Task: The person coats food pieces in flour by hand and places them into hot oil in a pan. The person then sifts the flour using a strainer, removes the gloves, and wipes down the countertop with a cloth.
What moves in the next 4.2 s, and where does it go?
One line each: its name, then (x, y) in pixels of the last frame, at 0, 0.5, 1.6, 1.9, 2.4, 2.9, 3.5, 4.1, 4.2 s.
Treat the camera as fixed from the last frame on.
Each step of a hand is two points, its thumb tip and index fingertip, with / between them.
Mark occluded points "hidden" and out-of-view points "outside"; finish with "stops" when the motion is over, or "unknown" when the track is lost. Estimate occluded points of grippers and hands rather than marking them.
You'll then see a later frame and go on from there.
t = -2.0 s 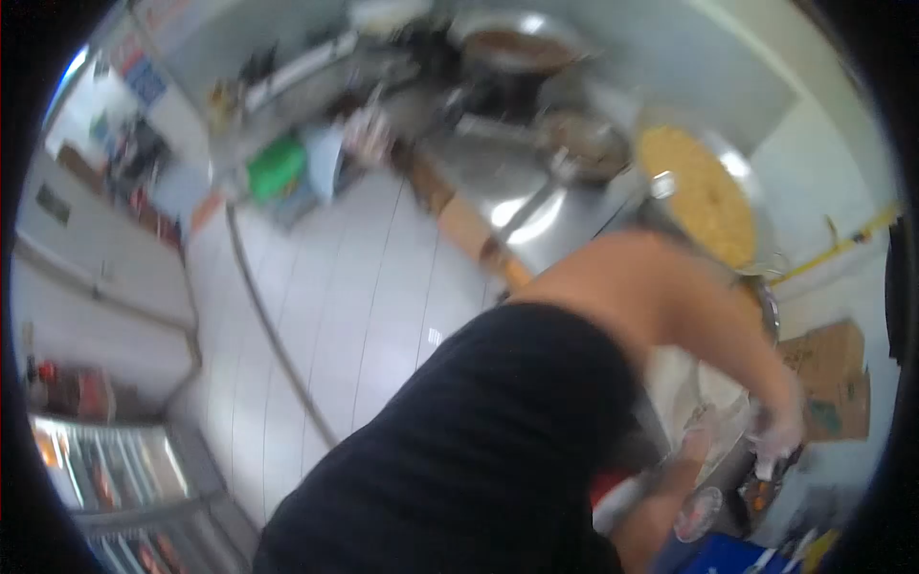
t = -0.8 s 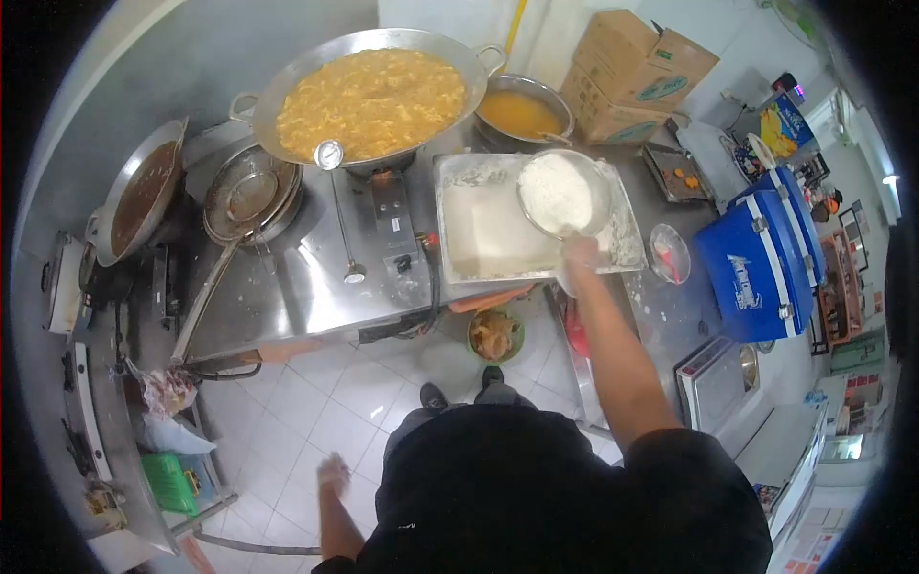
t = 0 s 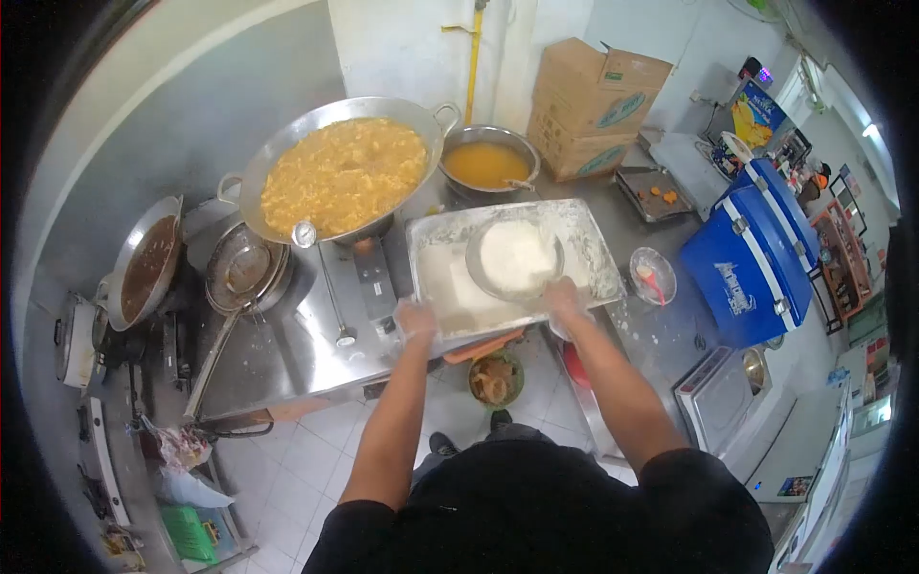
round mesh flour sieve: (514, 258) (530, 237) stops
left hand: (426, 302)/(415, 308) (503, 255)/(468, 239) (498, 250)/(475, 230) (500, 249)/(480, 226) (490, 274)/(473, 255) (497, 249)/(480, 228) (496, 251)/(476, 229) (498, 254)/(475, 238) (499, 266)/(476, 250)
right hand: (545, 283)/(549, 293) (556, 276)/(563, 279) (560, 266)/(563, 265) (556, 287)/(562, 287) (552, 289)/(559, 291) (558, 272)/(566, 272) (560, 264)/(565, 271) (555, 267)/(567, 273) (554, 277)/(566, 286)

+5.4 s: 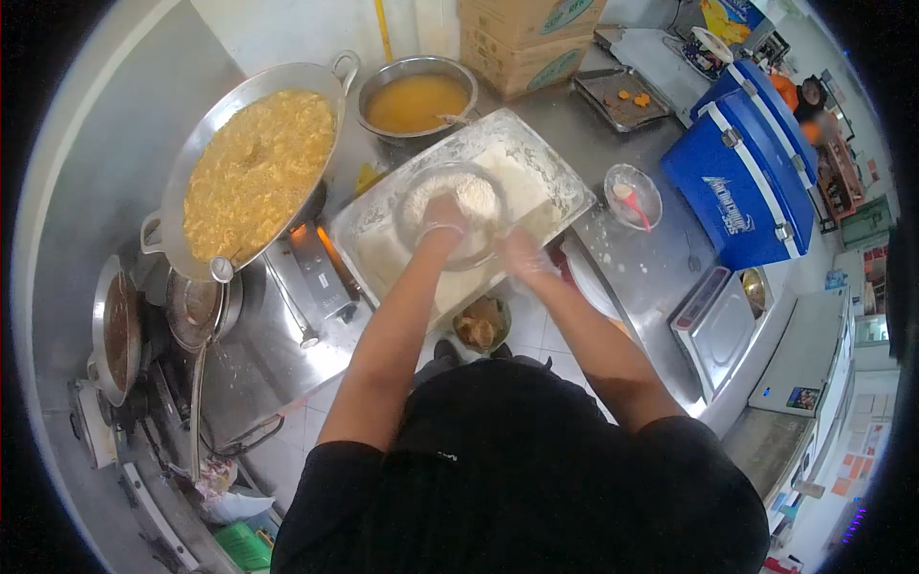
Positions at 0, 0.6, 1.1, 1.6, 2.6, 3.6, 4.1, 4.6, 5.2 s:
round mesh flour sieve: (452, 214) (470, 196) (470, 196) (451, 204) (459, 205) (464, 202) (472, 196) (477, 188) (467, 193)
left hand: (467, 219)/(456, 196) (471, 221)/(450, 181) (475, 214)/(467, 176) (485, 200)/(467, 192) (473, 218)/(456, 185) (480, 218)/(460, 195) (469, 185)/(465, 180) (474, 187)/(474, 167) (474, 211)/(467, 173)
right hand: (494, 236)/(504, 240) (501, 230)/(512, 232) (502, 227)/(511, 236) (488, 231)/(502, 237) (495, 229)/(509, 232) (498, 228)/(507, 229) (507, 223)/(518, 226) (516, 218)/(525, 225) (497, 220)/(507, 226)

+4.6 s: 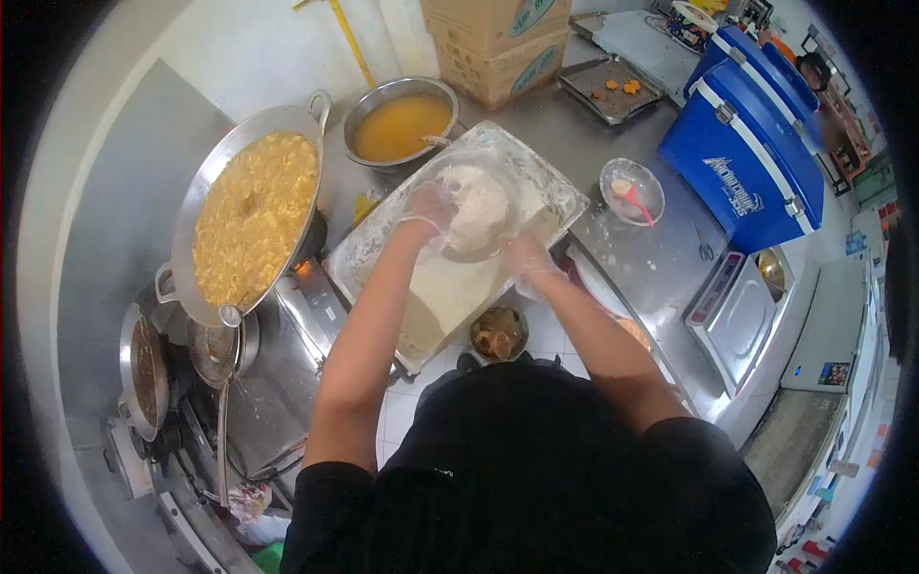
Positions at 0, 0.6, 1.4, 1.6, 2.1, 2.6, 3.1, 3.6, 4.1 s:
round mesh flour sieve: (462, 210) (452, 216) (470, 209) (479, 201) (469, 208) (459, 212) (464, 208) (530, 269) (533, 344)
left hand: (456, 210)/(455, 189) (462, 233)/(451, 195) (389, 235)/(410, 231) (394, 232)/(414, 227) (434, 238)/(430, 230) (428, 246)/(403, 229) (426, 237)/(400, 220) (428, 323)/(415, 303) (483, 455)/(480, 451)
right hand: (505, 235)/(516, 239) (484, 240)/(497, 244) (506, 255)/(517, 254) (504, 251)/(516, 255) (519, 242)/(521, 242) (505, 235)/(522, 241) (510, 254)/(521, 251) (575, 310)/(570, 308) (552, 372)/(550, 369)

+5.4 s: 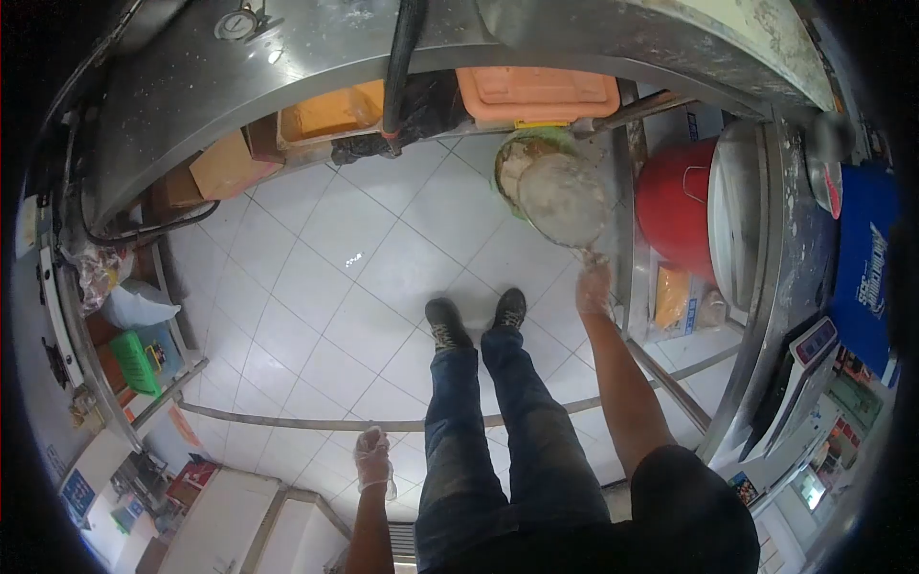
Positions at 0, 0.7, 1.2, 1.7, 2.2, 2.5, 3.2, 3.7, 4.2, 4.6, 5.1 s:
round mesh flour sieve: (564, 199) (553, 107) (261, 190) (238, 166) hidden hidden hidden hidden hidden hidden hidden
rectangular metal flour tray: (704, 36) (704, 36) (704, 36) (704, 36) (704, 36) (704, 36) (704, 36) outside (691, 265) (552, 352) (562, 155)
left hand: (385, 439)/(380, 431) (379, 413)/(372, 402) (307, 403)/(300, 393) (262, 336)/(255, 327) (491, 220)/(486, 217) (558, 195)/(558, 195) (552, 181)/(558, 161) (561, 265)/(555, 211) (495, 566)/(499, 510) (446, 510)/(452, 470) (573, 201)/(573, 203)
right hand: (587, 264)/(588, 254) (572, 174)/(574, 152) (308, 221)/(300, 204) (256, 194)/(264, 198) (503, 258)/(518, 236) (558, 227)/(565, 217) (551, 197)/(546, 188) (733, 22)/(684, 45) (732, 429)/(729, 420) (621, 404)/(619, 391) (644, 136)/(641, 133)

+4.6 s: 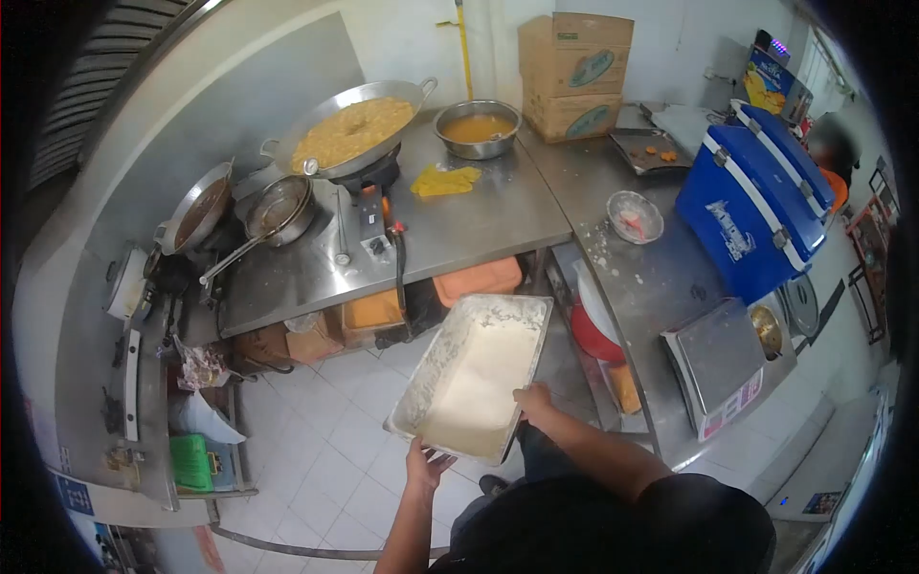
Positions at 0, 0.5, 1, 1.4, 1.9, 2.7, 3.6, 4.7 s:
rectangular metal flour tray: (471, 376) (479, 307) (476, 294) stops
dial probe thermometer: (343, 254) (343, 254) (343, 254) (338, 253) (191, 258) (196, 224) (198, 225) hidden
yellow cloth: (445, 181) (445, 181) (445, 181) (445, 181) (445, 181) (445, 181) (435, 186) (578, 203)
left hand: (418, 435)/(429, 440) (473, 319)/(479, 323) (398, 270)/(394, 268) (338, 260)/(339, 254) (189, 249)/(188, 242) (195, 219)/(192, 219) (185, 330)/(180, 335) (470, 144)/(467, 150)
right hand: (517, 396)/(518, 394) (516, 283)/(519, 283) (464, 210)/(462, 207) (442, 224)/(442, 222) (427, 248)/(427, 246) (474, 256)/(474, 254) (447, 186)/(455, 187) (564, 195)/(589, 184)

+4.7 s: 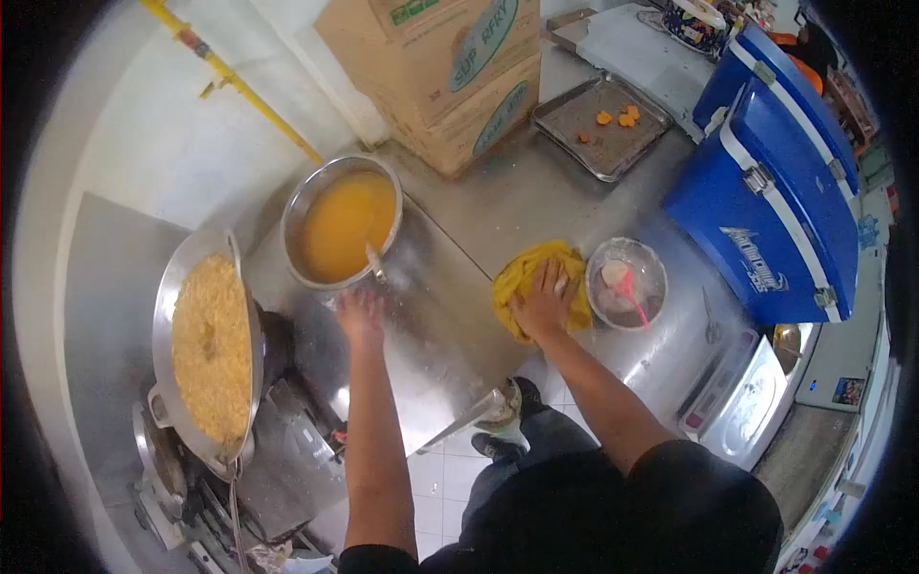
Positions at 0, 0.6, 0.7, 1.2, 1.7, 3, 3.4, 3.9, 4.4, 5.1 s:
yellow cloth: (540, 290) (415, 266) (395, 277) (307, 309) (468, 309) (674, 367) (659, 316) (565, 237) (656, 384) (641, 387)
steel bowl of egg wash: (342, 222) (345, 198) stops
small steel bowl with red spoon: (626, 284) (626, 284) (626, 284) (626, 284) (626, 284) (626, 284) (612, 277) (507, 390) (484, 453) (505, 532)
left hand: (347, 291)/(347, 291) (334, 248)/(331, 248) (332, 241)/(330, 243) (303, 386)/(304, 387) (392, 539)/(391, 542) (604, 354)/(596, 359) (596, 309)/(591, 307) (493, 435)/(488, 428) (473, 497)/(471, 490) (488, 561)/(488, 556)
right hand: (517, 296)/(549, 260) (391, 309)/(395, 252) (370, 318)/(371, 263) (305, 336)/(292, 316) (454, 330)/(453, 285) (661, 352)/(699, 345) (636, 329)/(660, 295) (541, 260)/(555, 232) (629, 373)/(656, 358) (624, 416)/(632, 391)

